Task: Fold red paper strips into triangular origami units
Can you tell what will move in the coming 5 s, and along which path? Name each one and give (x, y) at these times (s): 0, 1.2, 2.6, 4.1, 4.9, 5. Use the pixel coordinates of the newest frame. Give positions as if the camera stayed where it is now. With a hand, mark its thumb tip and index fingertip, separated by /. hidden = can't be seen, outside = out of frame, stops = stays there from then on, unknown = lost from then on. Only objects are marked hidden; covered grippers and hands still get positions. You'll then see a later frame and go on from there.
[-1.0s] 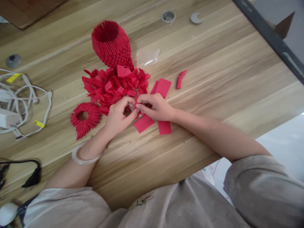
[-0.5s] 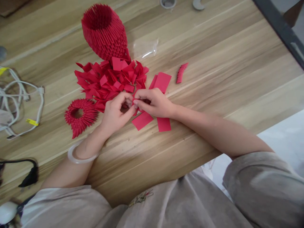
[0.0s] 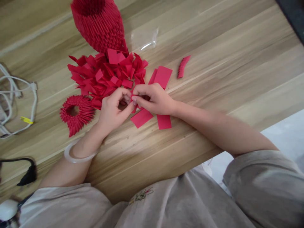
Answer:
small folded red paper strip: (133, 101) (134, 101) (135, 102) (130, 93) stops
left hand: (136, 103)/(133, 99) (135, 103)/(133, 98) (136, 101)/(133, 95) (127, 95)/(126, 92) (129, 97)/(127, 93) (130, 97)/(128, 93)
right hand: (133, 98)/(137, 102) (133, 97)/(137, 102) (131, 99)/(144, 101) (131, 93)/(137, 101) stops

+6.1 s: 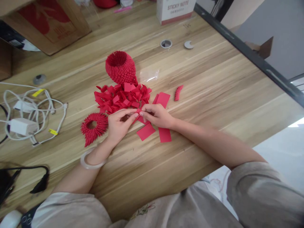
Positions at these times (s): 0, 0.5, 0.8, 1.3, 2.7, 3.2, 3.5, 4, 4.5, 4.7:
right hand: (140, 114)/(143, 118) (139, 113)/(144, 119) (139, 114)/(146, 120) (141, 107)/(146, 115) (140, 109)/(144, 116) (139, 109)/(145, 117) (140, 107)/(145, 118) (140, 107)/(145, 119) (139, 112)/(142, 119) (140, 112)/(143, 119)

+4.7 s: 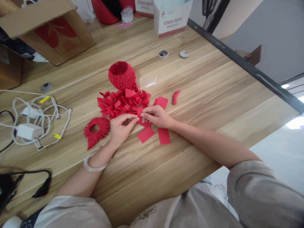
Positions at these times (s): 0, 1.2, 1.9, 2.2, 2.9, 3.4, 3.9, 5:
right hand: (140, 115)/(143, 122) (138, 118)/(141, 121) (139, 117)/(141, 121) (139, 117)/(142, 121) (139, 118)/(143, 121) (139, 117)/(144, 121) (143, 108)/(145, 113) (140, 113)/(143, 114)

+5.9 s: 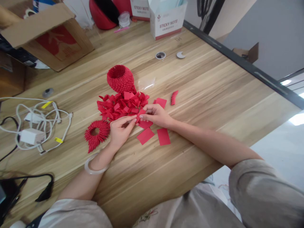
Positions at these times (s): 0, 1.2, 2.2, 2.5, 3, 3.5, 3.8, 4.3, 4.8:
left hand: (136, 120)/(136, 116) (137, 122)/(137, 118) (138, 122)/(137, 118) (138, 122)/(137, 118) (139, 122)/(138, 117) (139, 123)/(138, 117) (139, 123)/(138, 117) stops

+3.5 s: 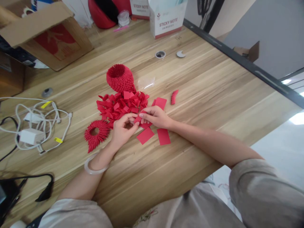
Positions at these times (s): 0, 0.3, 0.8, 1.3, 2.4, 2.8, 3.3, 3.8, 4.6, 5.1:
right hand: (137, 115)/(139, 121) (138, 115)/(140, 120) (139, 114)/(140, 119) (139, 115)/(140, 119) (140, 119)/(140, 122) (141, 119)/(141, 122) (142, 119)/(141, 123) (141, 119)/(141, 122) (140, 120)/(141, 123) (140, 121)/(142, 123)

